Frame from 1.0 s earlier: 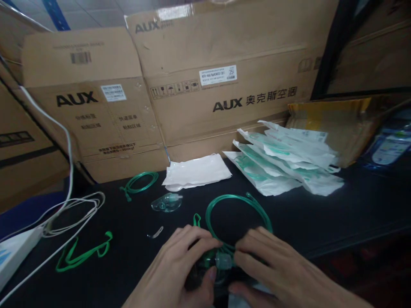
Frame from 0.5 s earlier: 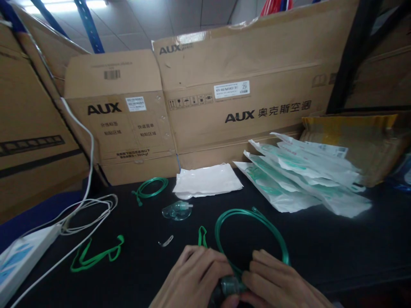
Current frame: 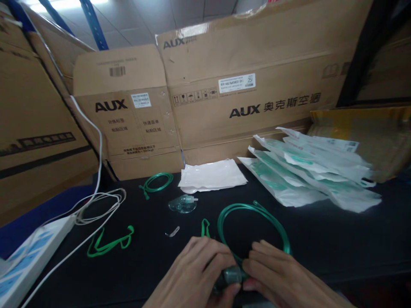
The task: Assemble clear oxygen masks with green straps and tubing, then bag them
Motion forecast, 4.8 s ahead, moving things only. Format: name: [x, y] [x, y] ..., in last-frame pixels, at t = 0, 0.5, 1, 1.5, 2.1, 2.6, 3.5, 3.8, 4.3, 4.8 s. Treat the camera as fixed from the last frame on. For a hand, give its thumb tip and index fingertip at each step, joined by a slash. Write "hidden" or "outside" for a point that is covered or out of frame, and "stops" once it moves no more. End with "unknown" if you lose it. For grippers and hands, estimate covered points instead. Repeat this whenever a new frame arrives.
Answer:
coiled green tubing: [253, 236] [251, 239] [248, 234] [257, 241] [252, 214] [183, 135] [190, 143] [186, 150] [158, 174] [158, 181]
clear oxygen mask: [225, 277] [212, 273] [199, 252] [199, 252] [197, 249] stops
green elastic strap: [205, 228] [207, 232] [203, 217] [203, 218] [198, 229] stops
left hand: [227, 280]/[237, 271] [218, 269]/[222, 267] [202, 250]/[214, 244] [203, 249]/[213, 243] [234, 239]/[226, 182] [189, 159]/[194, 152] [174, 151]/[182, 151] [178, 154]/[181, 161] [147, 173]/[145, 173] [146, 169]/[143, 170]
right hand: [254, 271]/[246, 282] [249, 277]/[249, 282] [241, 274]/[234, 265] [249, 290]/[253, 261] [248, 190]/[264, 197] [192, 102]/[198, 117] [197, 114]/[197, 129] [191, 133]/[194, 137] [165, 168]/[169, 168] [169, 170]/[174, 172]

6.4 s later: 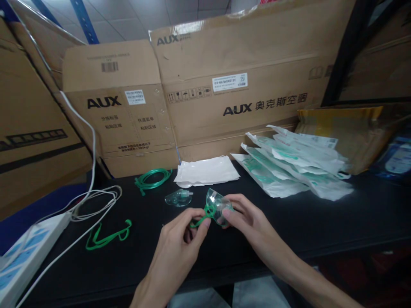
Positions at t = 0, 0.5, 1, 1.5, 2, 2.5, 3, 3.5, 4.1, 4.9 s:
clear oxygen mask: [219, 208] [217, 208] [221, 215] [221, 214] [227, 219] [234, 222] [232, 223] [233, 228] [245, 207] [231, 219]
green elastic strap: [205, 215] [205, 215] [206, 216] [208, 215] [218, 222] [221, 224] [223, 223] [223, 227] [220, 227] [208, 235]
left hand: [208, 222]/[209, 220] [211, 225]/[211, 223] [213, 226]/[210, 225] [215, 227]/[212, 224] [215, 232]/[221, 233] [217, 236]/[222, 230] [219, 237]/[225, 234] [220, 240]/[223, 238] [214, 240]/[213, 251] [217, 235]/[216, 240]
right hand: [223, 210]/[222, 204] [221, 215]/[213, 207] [231, 217]/[220, 211] [232, 215]/[221, 214] [221, 242]/[218, 207] [223, 237]/[221, 199] [228, 234]/[216, 205] [227, 240]/[213, 209] [242, 206]/[234, 191] [231, 238]/[220, 205]

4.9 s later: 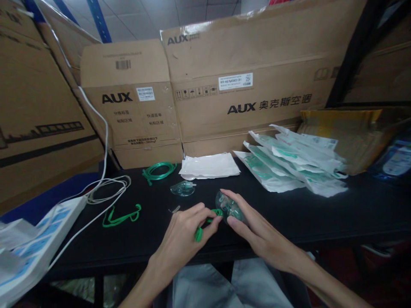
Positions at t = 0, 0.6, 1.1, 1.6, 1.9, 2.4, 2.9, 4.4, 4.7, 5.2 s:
clear oxygen mask: [229, 207] [235, 215] [244, 201] [242, 201] [242, 202] [224, 181] [213, 173] [219, 175] [221, 176] [221, 179]
green elastic strap: [209, 221] [212, 215] [214, 239] [128, 203] stops
metal nose clip: hidden hidden hidden hidden hidden hidden [209, 173] [216, 167] [219, 168] [216, 172]
left hand: [216, 218]/[216, 223] [220, 221]/[220, 222] [215, 245]/[216, 252] [126, 191]/[126, 198] [136, 196]/[130, 193] [227, 163]/[224, 181] [210, 169]/[211, 176] [217, 171]/[217, 173] [218, 171]/[218, 174] [217, 172]/[216, 164]
right hand: [229, 220]/[220, 194] [228, 222]/[222, 210] [236, 203]/[239, 195] [233, 204]/[234, 193] [232, 206]/[233, 191] [213, 190]/[214, 175] [213, 182]/[209, 167] [219, 170]/[211, 170] [221, 170]/[213, 171] [219, 170]/[218, 179]

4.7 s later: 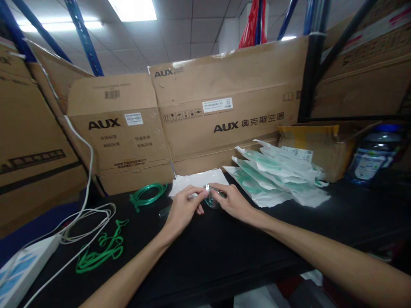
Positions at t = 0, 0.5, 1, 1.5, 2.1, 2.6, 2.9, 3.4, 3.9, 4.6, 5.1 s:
clear oxygen mask: [211, 197] [213, 200] [214, 199] [214, 196] [214, 199] [213, 203] [213, 204] [213, 205] [213, 206] [211, 203] [177, 206]
metal nose clip: [207, 188] [205, 194] [203, 195] [200, 196] [166, 241] [164, 237] [166, 236] [162, 245] [162, 250] [155, 251] [151, 251]
left hand: [207, 192]/[208, 194] [206, 194]/[205, 185] [205, 200]/[207, 190] [202, 197]/[204, 188] [173, 249]/[174, 243] [162, 248]/[161, 237] [164, 243]/[164, 243] [156, 251]/[154, 251] [159, 254]/[160, 239] [160, 238]/[159, 232] [170, 217]/[171, 210]
right hand: [210, 191]/[202, 192] [207, 191]/[207, 201] [206, 191]/[207, 194] [205, 198]/[202, 194] [207, 206]/[205, 199] [207, 210]/[204, 203] [206, 212]/[204, 203] [207, 213]/[204, 204] [207, 214]/[205, 204] [206, 213]/[201, 201] [178, 210]/[175, 199]

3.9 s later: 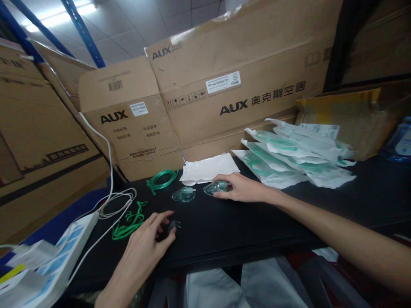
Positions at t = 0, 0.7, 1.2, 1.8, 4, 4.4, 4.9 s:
clear oxygen mask: [218, 188] [215, 186] [184, 189] [179, 195] [176, 187] stops
metal nose clip: [176, 225] [171, 225] [167, 225] stops
white and clear packaging bag: [304, 134] [304, 134] [304, 134] [304, 134] [245, 121] [179, 130] [179, 144]
oxygen mask with green strap and tubing: hidden hidden hidden hidden [245, 107] [174, 121] [177, 138]
left hand: [174, 228]/[174, 216] [173, 216]/[173, 210] [181, 198]/[183, 192] [180, 194]/[184, 189] [228, 113]/[234, 120] [177, 148]/[183, 158] [178, 156]/[182, 162]
right hand: [214, 196]/[213, 187] [213, 194]/[209, 184] [188, 193]/[185, 183] [188, 200]/[181, 187] [276, 131]/[269, 134] [217, 142]/[218, 151] [213, 155]/[214, 156]

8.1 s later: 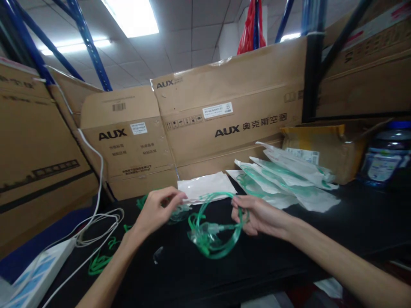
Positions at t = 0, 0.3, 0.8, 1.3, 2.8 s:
oxygen mask with green strap and tubing: [216, 227] [217, 242] stops
left hand: [185, 194]/[184, 202] [213, 231]/[213, 227] [218, 247]/[213, 240] [215, 241]/[216, 233] [216, 241]/[215, 244]
right hand: [231, 197]/[237, 207] [232, 204]/[234, 197] [222, 237]/[221, 240] [221, 236]/[226, 244] [221, 243]/[227, 250]

